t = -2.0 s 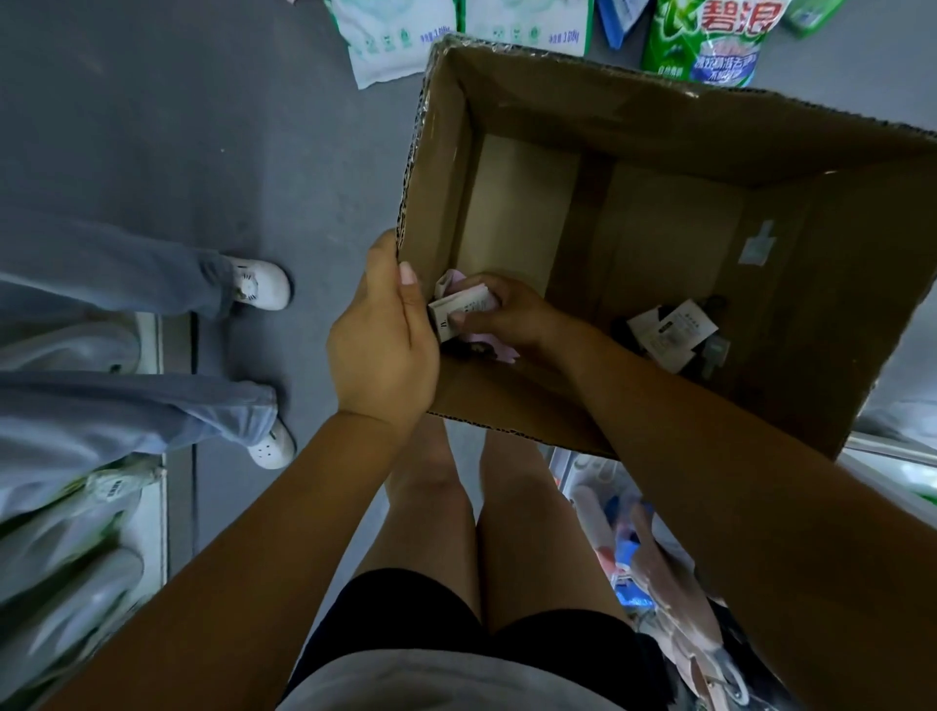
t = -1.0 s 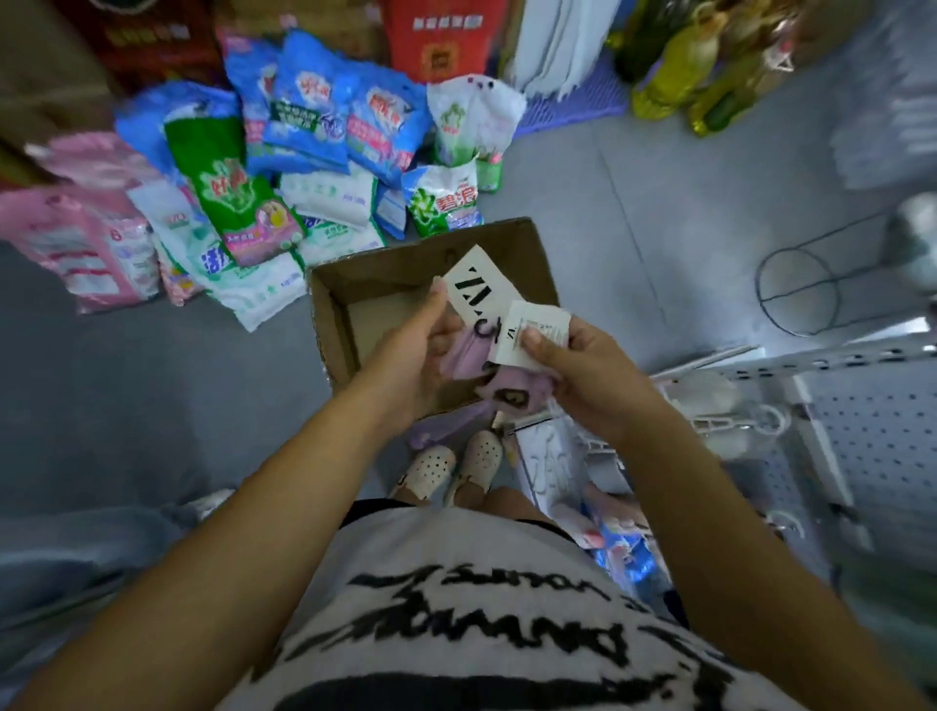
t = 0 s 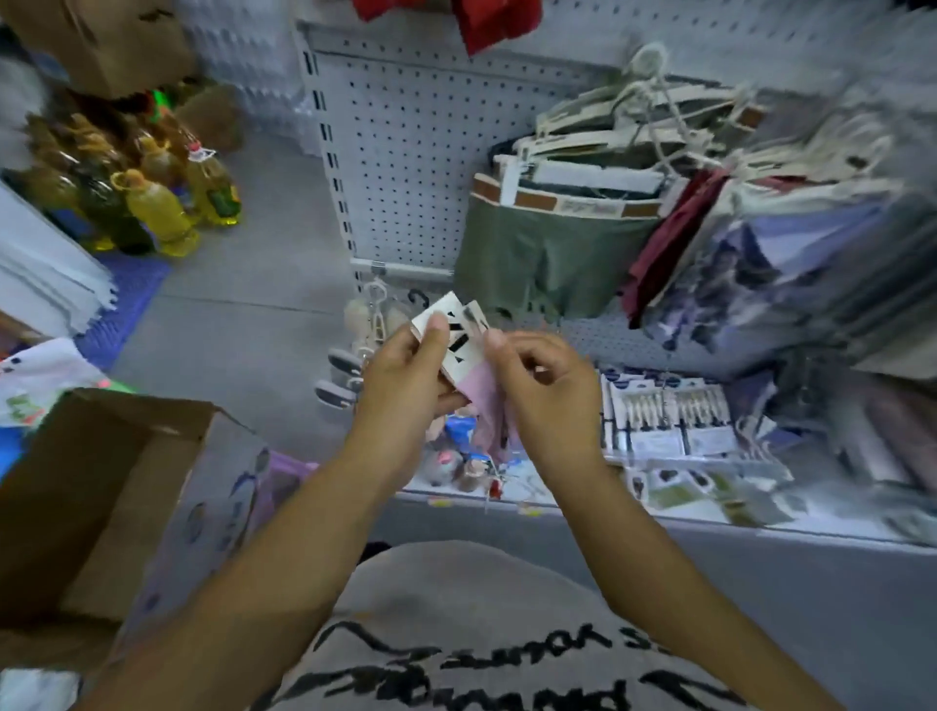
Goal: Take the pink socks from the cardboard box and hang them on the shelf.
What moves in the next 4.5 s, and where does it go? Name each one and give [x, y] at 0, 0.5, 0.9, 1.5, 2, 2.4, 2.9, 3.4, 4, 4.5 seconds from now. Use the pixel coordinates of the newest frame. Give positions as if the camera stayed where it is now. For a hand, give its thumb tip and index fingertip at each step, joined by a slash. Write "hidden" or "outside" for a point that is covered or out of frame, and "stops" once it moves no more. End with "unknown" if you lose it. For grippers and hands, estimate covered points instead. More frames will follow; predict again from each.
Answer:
pink bear socks with white label: [488, 388] [881, 424] outside outside outside outside hidden hidden hidden hidden
pink bear socks with white label: [457, 359] [840, 387] outside outside outside outside outside outside outside hidden
left hand: [438, 318]/[461, 326] [871, 356]/[845, 343] outside outside outside outside outside outside outside [705, 341]/[665, 311]
right hand: [492, 334]/[485, 351] [927, 395]/[919, 380] outside outside outside outside outside outside outside [833, 303]/[803, 263]

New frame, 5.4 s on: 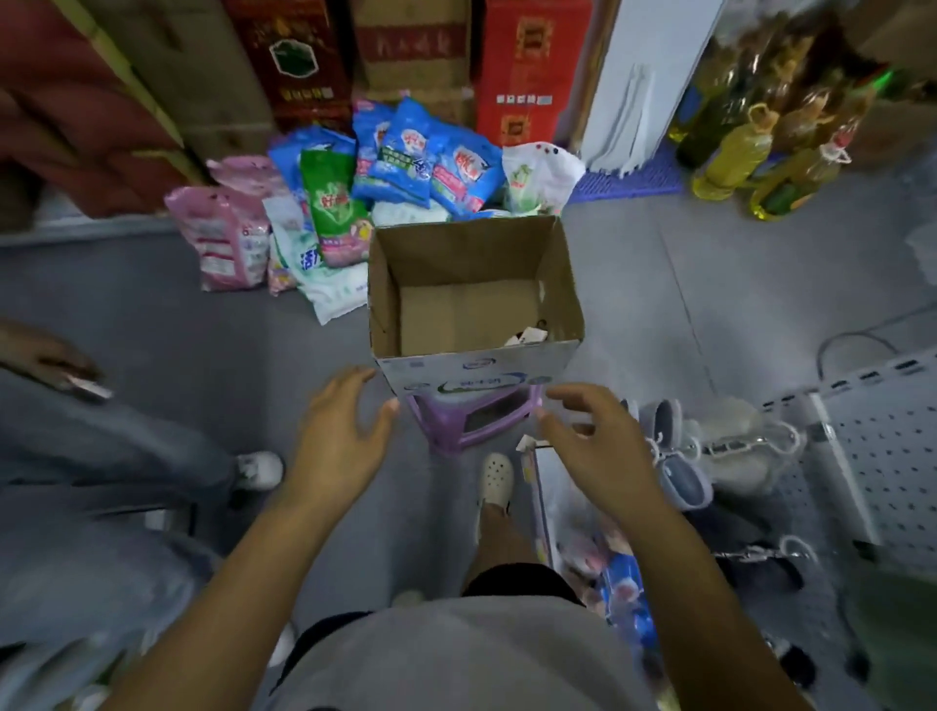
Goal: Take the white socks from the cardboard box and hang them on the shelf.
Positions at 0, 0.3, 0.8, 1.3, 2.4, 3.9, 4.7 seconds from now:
white socks with black trim: [527, 337] [527, 337] [516, 345] [519, 349] [481, 283] outside hidden
left hand: [394, 402]/[373, 374] [407, 325]/[374, 313] [393, 321]/[367, 321] [399, 327]/[365, 324] [441, 250]/[448, 238] unknown
right hand: [538, 412]/[544, 395] [520, 282]/[524, 275] [505, 347]/[506, 335] [511, 342]/[514, 334] [530, 316]/[552, 305] unknown

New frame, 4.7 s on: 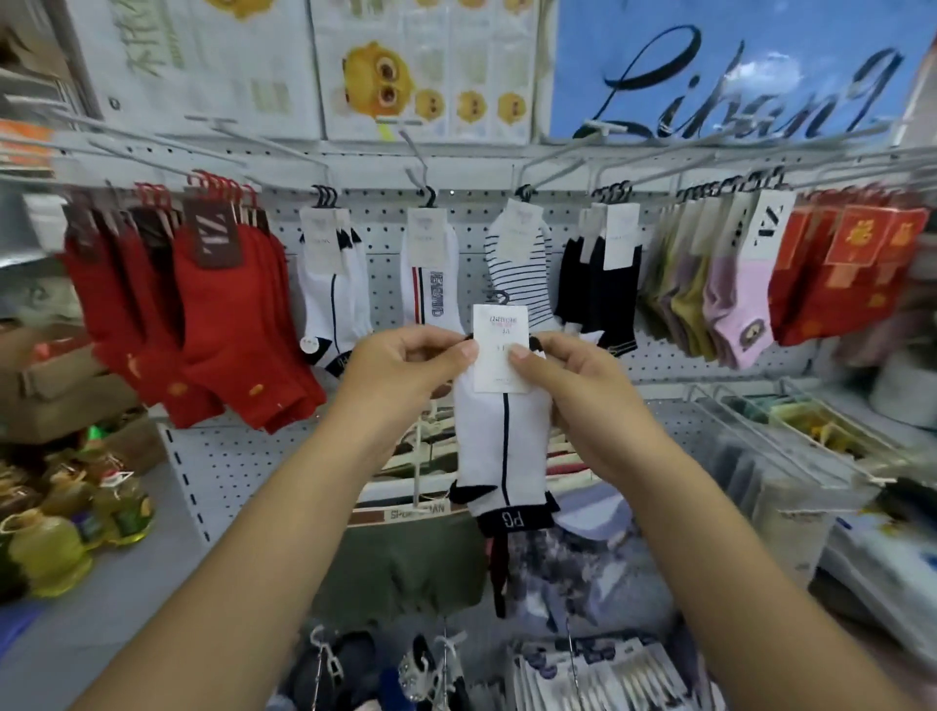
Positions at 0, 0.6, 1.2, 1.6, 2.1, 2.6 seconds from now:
white socks with black trim: [502, 422] [368, 316] [342, 295] [328, 292] stops
left hand: [473, 346]/[472, 342] [278, 211]/[272, 178] [276, 195]/[278, 180] [238, 247]/[238, 213] [110, 335]/[81, 323] [167, 308]/[145, 286]
right hand: [513, 353]/[500, 344] [346, 244]/[349, 220] [324, 237]/[322, 191] [327, 256]/[346, 214] [235, 357]/[267, 328] [236, 352]/[264, 354]

